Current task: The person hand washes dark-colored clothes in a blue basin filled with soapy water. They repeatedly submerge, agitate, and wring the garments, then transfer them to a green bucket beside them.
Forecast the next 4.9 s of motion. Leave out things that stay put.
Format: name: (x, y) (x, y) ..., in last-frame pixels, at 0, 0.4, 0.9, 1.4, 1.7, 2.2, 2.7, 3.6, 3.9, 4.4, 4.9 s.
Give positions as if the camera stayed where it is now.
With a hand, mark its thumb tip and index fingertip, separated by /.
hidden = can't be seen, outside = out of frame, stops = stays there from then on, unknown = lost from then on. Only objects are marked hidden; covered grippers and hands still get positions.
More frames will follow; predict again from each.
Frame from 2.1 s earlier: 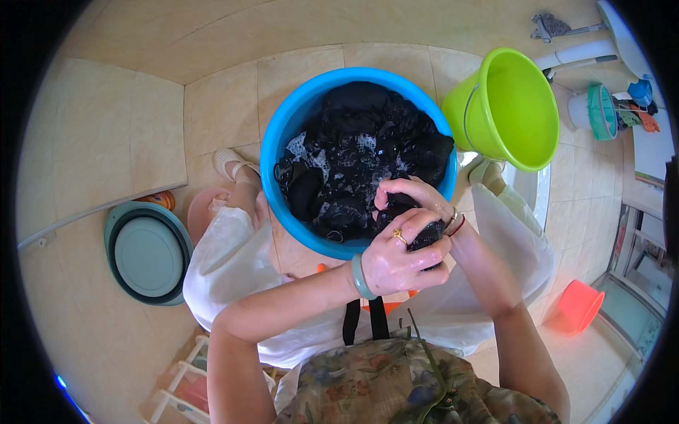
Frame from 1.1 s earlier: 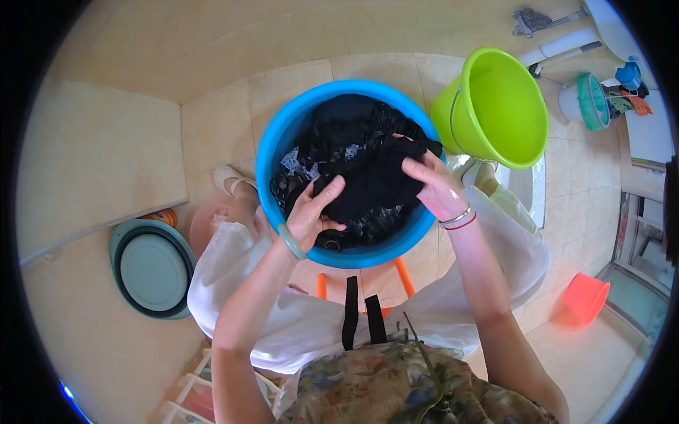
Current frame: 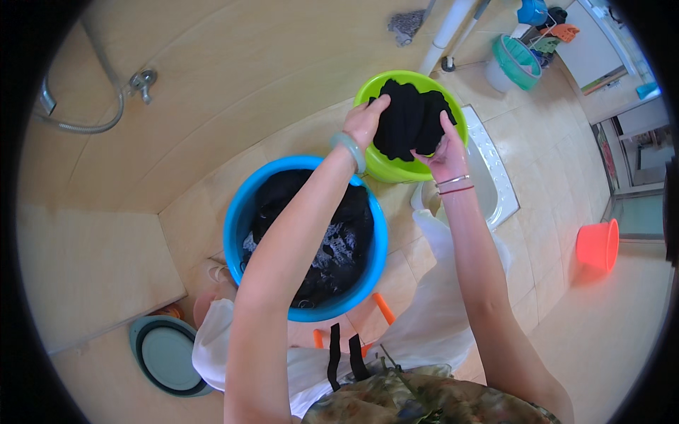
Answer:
black garment: (410, 120) (406, 130) (397, 134) (385, 157) stops
black garment: hidden hidden hidden hidden (322, 251) (328, 244) (312, 241) (317, 248) (301, 259) (304, 250) (309, 243)
left hand: (389, 97)/(388, 101) (388, 102)/(379, 102) (389, 91)/(388, 93) (301, 197)/(299, 187) (316, 259)/(305, 241) (330, 260)/(307, 229) (294, 249)/(286, 241) (303, 236)/(318, 236) (296, 237)/(309, 237) (293, 241)/(303, 249) (291, 246)/(287, 241)
right hand: (445, 111)/(433, 110) (429, 123)/(431, 124) (417, 125)/(418, 130) (324, 216)/(322, 201) (325, 243)/(313, 223) (319, 227)/(313, 223) (315, 223)/(311, 213) (316, 238)/(312, 227) (291, 283)/(286, 275) (289, 253)/(300, 258) (312, 236)/(314, 221)

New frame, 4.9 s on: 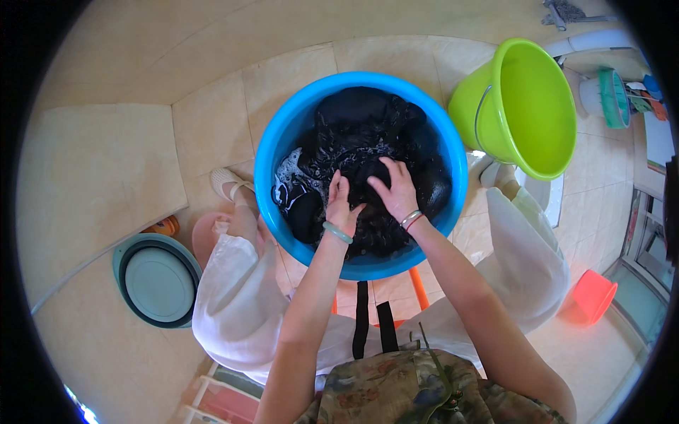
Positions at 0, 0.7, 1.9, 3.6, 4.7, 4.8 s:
black garment: (367, 182) (357, 209) (369, 193) (371, 200) (394, 221) (391, 221)
left hand: (344, 179)/(337, 170) (354, 176)/(375, 178) (360, 186)/(348, 175) (353, 179)/(346, 173) (382, 189)/(375, 185) (387, 196)/(369, 187)
right hand: (375, 176)/(384, 159) (328, 241)/(345, 228) (384, 192)/(387, 189) (377, 186)/(387, 185) (408, 207)/(404, 195) (401, 210)/(406, 197)

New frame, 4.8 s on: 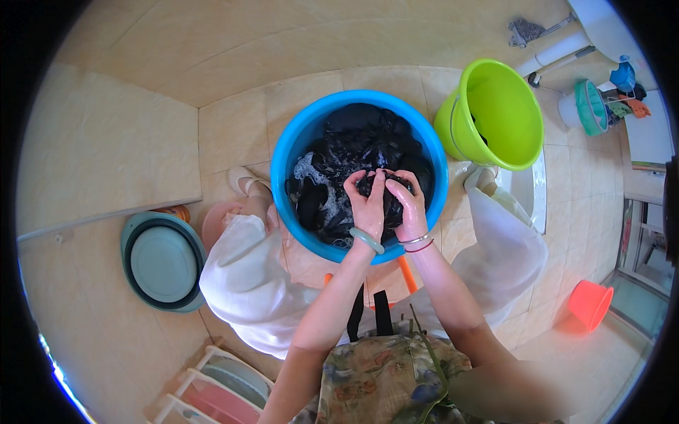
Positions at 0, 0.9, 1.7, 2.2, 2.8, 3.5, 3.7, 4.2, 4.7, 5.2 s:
black garment: (383, 195) (384, 195) (385, 200) (379, 194) (400, 164) (488, 126) (484, 125) stops
black garment: hidden hidden hidden hidden hidden hidden hidden hidden (314, 193) (331, 199)
left hand: (380, 174)/(366, 171) (401, 202)/(404, 204) (404, 213)/(394, 212) (395, 210)/(389, 209) (377, 138)/(403, 140) (485, 97)/(484, 108) (482, 90)/(477, 101) (459, 103)/(462, 107) (304, 186)/(305, 181) (315, 188)/(324, 197)
right hand: (390, 183)/(394, 175) (391, 178)/(370, 176) (373, 174)/(371, 192) (372, 168)/(364, 182) (423, 160)/(414, 149) (506, 137)/(507, 130) (501, 137)/(502, 129) (491, 142)/(478, 131) (351, 182)/(344, 180) (338, 191)/(343, 192)

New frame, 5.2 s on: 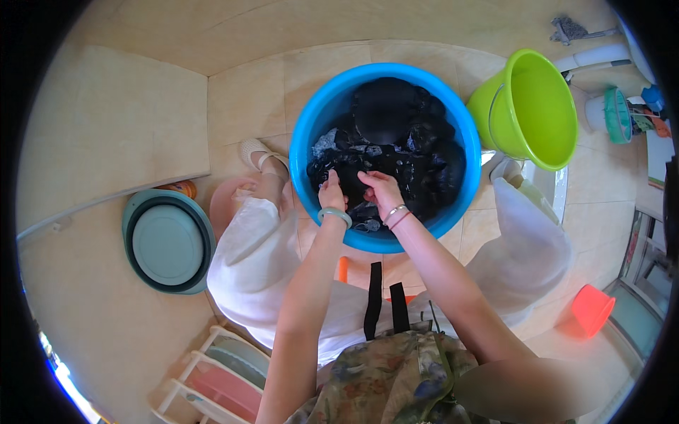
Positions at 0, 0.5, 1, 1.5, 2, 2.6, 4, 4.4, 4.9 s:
black garment: (350, 182) (387, 173) (374, 191) (386, 195) (385, 191) (382, 193) (394, 188) (392, 185) (376, 187)
left hand: (332, 168)/(341, 179) (364, 154)/(375, 149) (369, 187)/(348, 163) (371, 188)/(346, 173) (362, 188)/(342, 181) (371, 189)/(354, 179) (371, 177)/(385, 173) (386, 178)/(367, 173) (356, 168)/(381, 169)
right hand: (358, 173)/(363, 175) (391, 200)/(387, 189) (381, 194)/(382, 169) (399, 188)/(411, 185) (418, 189)/(415, 182) (392, 186)/(406, 184) (404, 149)/(411, 159) (395, 191)/(400, 184) (359, 210)/(369, 204)

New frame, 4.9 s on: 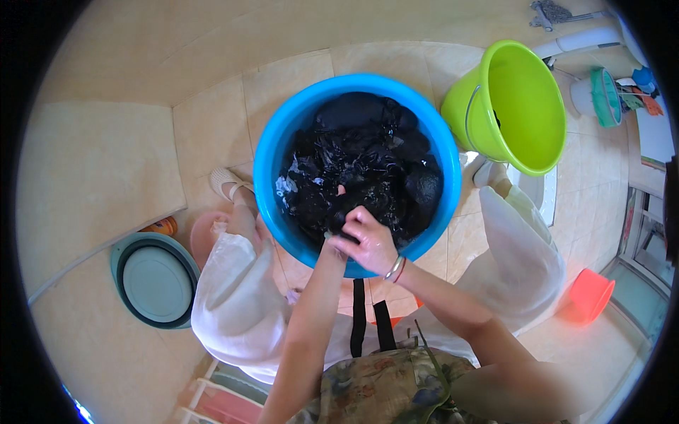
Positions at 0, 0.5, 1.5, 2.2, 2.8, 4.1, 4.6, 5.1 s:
black garment: (352, 212) (347, 205) (372, 200) (368, 227) (381, 217) (394, 214) (408, 221) (415, 237)
left hand: (332, 190)/(358, 189) (337, 199)/(353, 185) (362, 195)/(353, 175) (355, 201)/(363, 198) (366, 189)/(365, 192) (389, 208)/(380, 199) (424, 228)/(431, 213) (440, 243)/(431, 243)
right hand: (335, 241)/(345, 233) (334, 204)/(344, 206) (380, 194)/(380, 190) (376, 212)/(376, 203) (391, 184)/(380, 176) (404, 199)/(402, 183) (421, 191)/(405, 181) (399, 187)/(382, 196)

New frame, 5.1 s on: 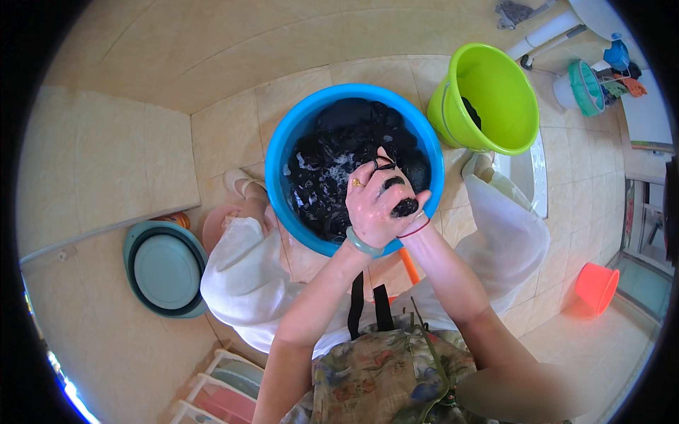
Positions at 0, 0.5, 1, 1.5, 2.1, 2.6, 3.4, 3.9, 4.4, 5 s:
black garment: (397, 196) (390, 193) (388, 191) (368, 185) (363, 172) (391, 162) (487, 103) (481, 106) hidden hidden
left hand: (419, 200)/(409, 196) (401, 184)/(396, 191) (394, 179)/(389, 185) (358, 161)/(354, 160) (332, 153)/(336, 144) (362, 153)/(360, 142) (469, 77)/(475, 84) (466, 79)/(467, 86) (425, 91)/(426, 89) (343, 182)/(339, 161)
right hand: (382, 159)/(369, 165) (377, 164)/(363, 166) (378, 168)/(364, 169) (384, 157)/(371, 159) (393, 165)/(375, 155) (426, 145)/(415, 145) (512, 118)/(503, 104) (498, 116)/(493, 106) (470, 100)/(467, 91) (360, 174)/(351, 156)

